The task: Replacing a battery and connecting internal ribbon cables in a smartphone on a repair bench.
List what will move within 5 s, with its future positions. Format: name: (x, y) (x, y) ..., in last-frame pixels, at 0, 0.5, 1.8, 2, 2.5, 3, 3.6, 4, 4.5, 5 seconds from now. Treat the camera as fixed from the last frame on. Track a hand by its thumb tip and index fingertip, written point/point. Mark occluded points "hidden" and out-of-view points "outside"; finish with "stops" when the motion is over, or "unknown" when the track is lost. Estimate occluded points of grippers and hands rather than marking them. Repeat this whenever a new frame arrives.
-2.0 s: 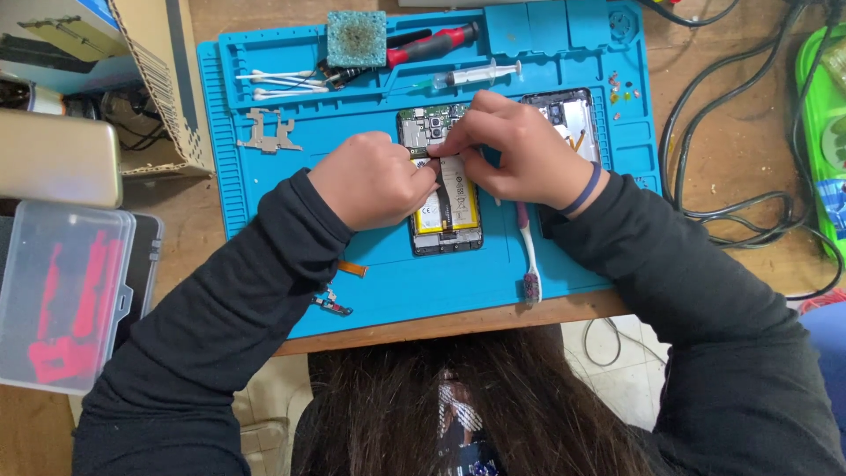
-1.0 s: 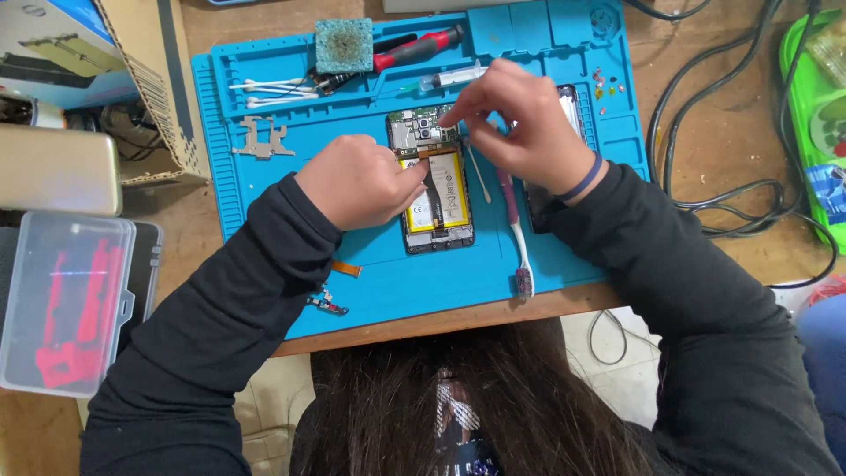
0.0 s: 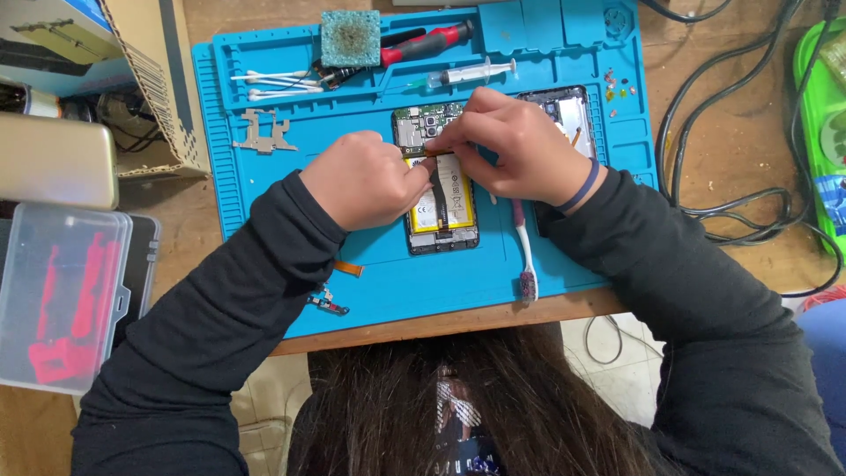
left hand: (430, 185)/(408, 179) (430, 182)/(407, 184) (423, 192)/(400, 120) (422, 193)/(399, 122) (407, 177)/(425, 164) (402, 198)/(426, 179) (405, 204)/(430, 182) (404, 205)/(431, 181) (404, 200)/(429, 180) (413, 194)/(412, 205)
right hand: (453, 152)/(438, 142) (448, 167)/(435, 164) (440, 181)/(437, 156) (442, 182)/(446, 164) (453, 163)/(461, 156) (441, 174)/(458, 175) (437, 171)/(461, 172) (439, 169)/(455, 169) (434, 173)/(451, 167) (418, 167)/(450, 171)

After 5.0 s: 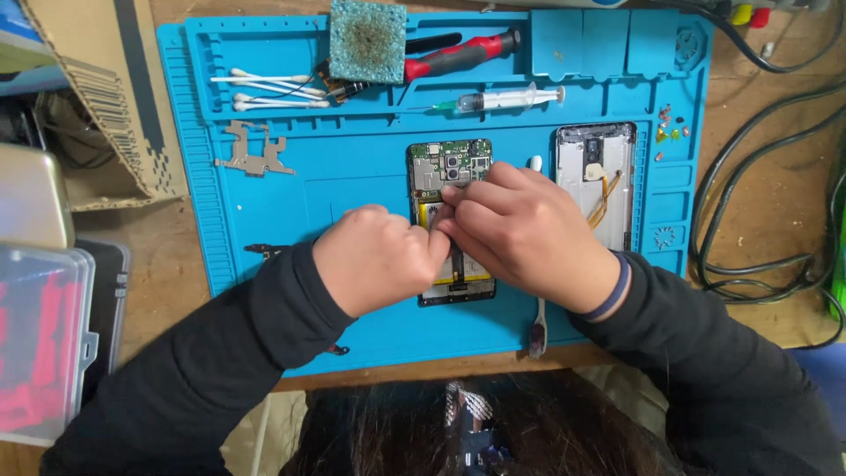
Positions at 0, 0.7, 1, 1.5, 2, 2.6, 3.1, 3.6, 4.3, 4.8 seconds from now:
orange and black ribbon cable: (332, 306) (332, 306) (351, 311) (405, 368) (472, 345) (500, 274) (492, 255) (482, 229) (495, 228) (497, 241)
left hand: (426, 230)/(425, 242) (331, 277)/(316, 237) (343, 343)/(340, 304) (403, 368)/(397, 351) (480, 312)/(476, 296) (483, 287)/(467, 283) (474, 282)/(487, 257) (467, 272)/(479, 251) (462, 258)/(486, 256) (492, 277)/(512, 274)
right hand: (442, 220)/(478, 229) (499, 257)/(498, 247) (499, 267)/(502, 248) (533, 278)/(533, 261) (494, 342)/(487, 301) (492, 223)/(509, 215) (488, 205)/(488, 186) (491, 189)/(486, 180) (516, 188)/(509, 175) (497, 202)/(490, 192)

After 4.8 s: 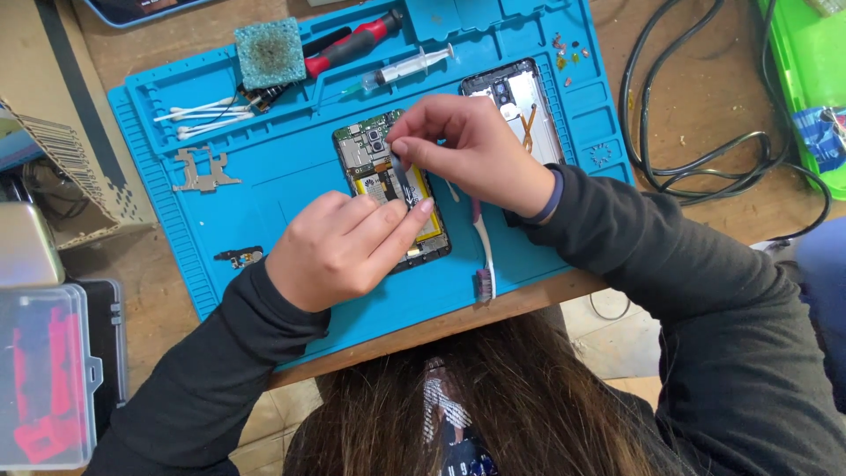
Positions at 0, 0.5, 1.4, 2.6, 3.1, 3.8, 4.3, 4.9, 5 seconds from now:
orange and black ribbon cable: (402, 178) (382, 174) (421, 155) (418, 192) (420, 190) (422, 187) (423, 193) (418, 201) (418, 203)
left hand: (411, 214)/(426, 205) (386, 199)/(395, 185) (408, 215)/(401, 181) (381, 200)/(394, 179) (418, 228)/(379, 141) (416, 247)/(395, 132) (427, 232)/(395, 148) (411, 180)/(393, 161) (411, 195)/(393, 159)
right hand: (396, 146)/(391, 141) (392, 171)/(373, 150) (422, 137)/(404, 137) (410, 166)/(407, 163) (416, 162)/(408, 162) (417, 163)/(414, 159) (414, 160)/(409, 157) (449, 117)/(442, 120) (448, 129)/(443, 129)

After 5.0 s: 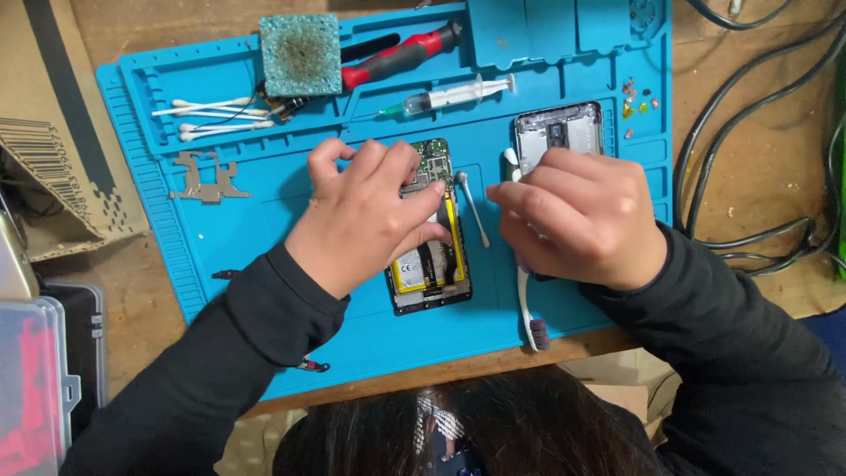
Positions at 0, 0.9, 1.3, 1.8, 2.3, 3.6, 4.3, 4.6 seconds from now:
black loudspeaker module: (312, 365) (312, 365) (312, 365) (284, 351) (353, 341) (426, 299) stops
left hand: (439, 232)/(429, 195) (404, 294)/(375, 204) (225, 302)/(224, 289) (264, 366)/(258, 342) (337, 357)/(325, 344) (404, 314)/(392, 309) (400, 312)/(393, 310) (407, 314)/(404, 313)
right hand: (505, 191)/(500, 191) (470, 252)/(477, 216) (443, 296)/(430, 281) (431, 332)/(425, 305) (522, 235)/(519, 239) (475, 317)/(470, 305) stops

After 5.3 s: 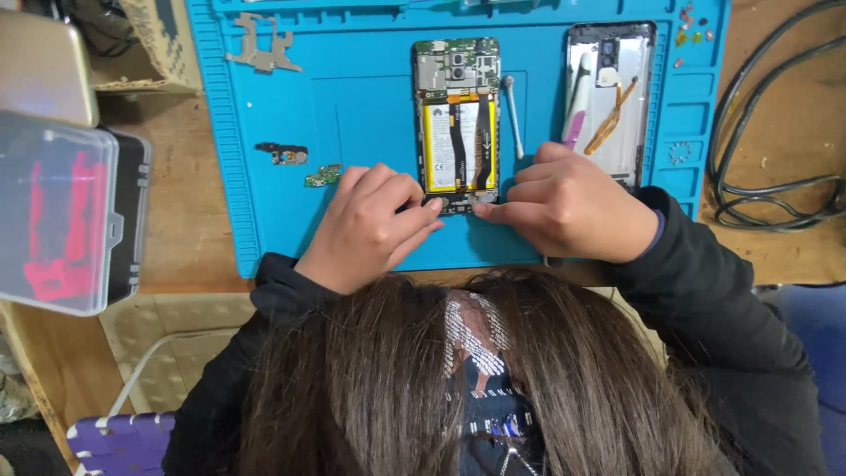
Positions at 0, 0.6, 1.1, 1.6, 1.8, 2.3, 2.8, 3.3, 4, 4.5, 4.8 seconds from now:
small green circuit board: (322, 176) (322, 176) (322, 176) (322, 176) (322, 176) (322, 176) (353, 188) (471, 214) (472, 206) stops
small black board with round vibration motor: (283, 153) (283, 153) (283, 153) (285, 153) (289, 151) (308, 143) stops
purple and white toothbrush: (571, 135) (586, 144) (590, 157) (573, 183) (574, 182) (584, 169) (590, 159) (599, 175) (593, 169) stops
left hand: (435, 211)/(424, 217) (432, 213)/(426, 211) (430, 213)/(427, 207) (269, 152)/(257, 136) (295, 160)/(276, 142) (316, 143)/(283, 107) (349, 195)/(329, 187) (464, 219)/(442, 213) (463, 207)/(447, 217) (466, 243)/(459, 213) (454, 211)/(452, 183)
right hand: (494, 216)/(494, 217) (498, 221)/(511, 220) (497, 214)/(494, 208) (535, 184)/(535, 182) (539, 188)/(531, 181) (530, 181)/(537, 175) (533, 191)/(527, 177) (505, 223)/(508, 215) (499, 218)/(490, 207) (499, 225)/(492, 212) (504, 226)/(488, 211)

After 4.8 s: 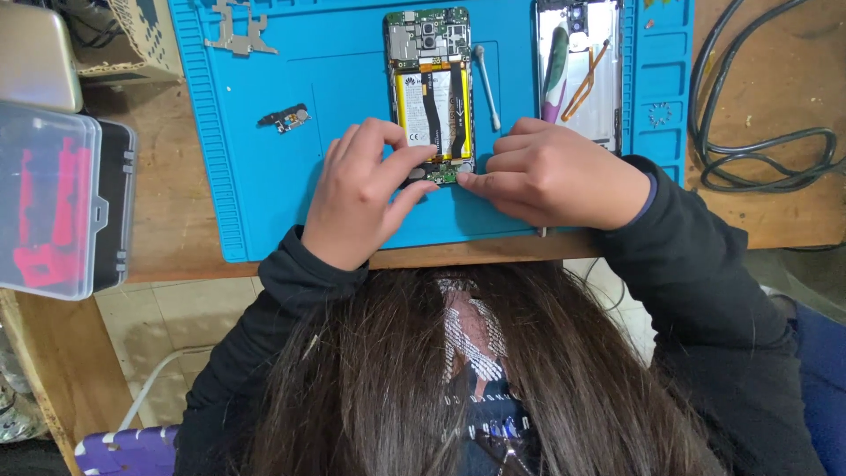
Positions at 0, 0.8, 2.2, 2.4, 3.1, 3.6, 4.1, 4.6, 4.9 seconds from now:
purple and white toothbrush: (550, 112) (552, 114) (552, 115) (551, 116) (550, 93) (546, 91) (546, 93) (548, 86) (549, 71)
left hand: (431, 182)/(425, 150) (437, 179)/(432, 165) (448, 174)/(436, 198) (436, 163)/(425, 176) (436, 193)/(440, 185) (434, 192)/(431, 185) (431, 194)/(435, 184) (359, 147)/(353, 118) (301, 135)/(279, 103)
right hand: (481, 193)/(465, 180) (479, 193)/(468, 182) (480, 192)/(472, 186) (480, 193)/(467, 184) (479, 173)/(454, 157) (479, 176)/(451, 161) (467, 177)/(460, 165) (492, 175)/(457, 166) (483, 162)/(461, 152)

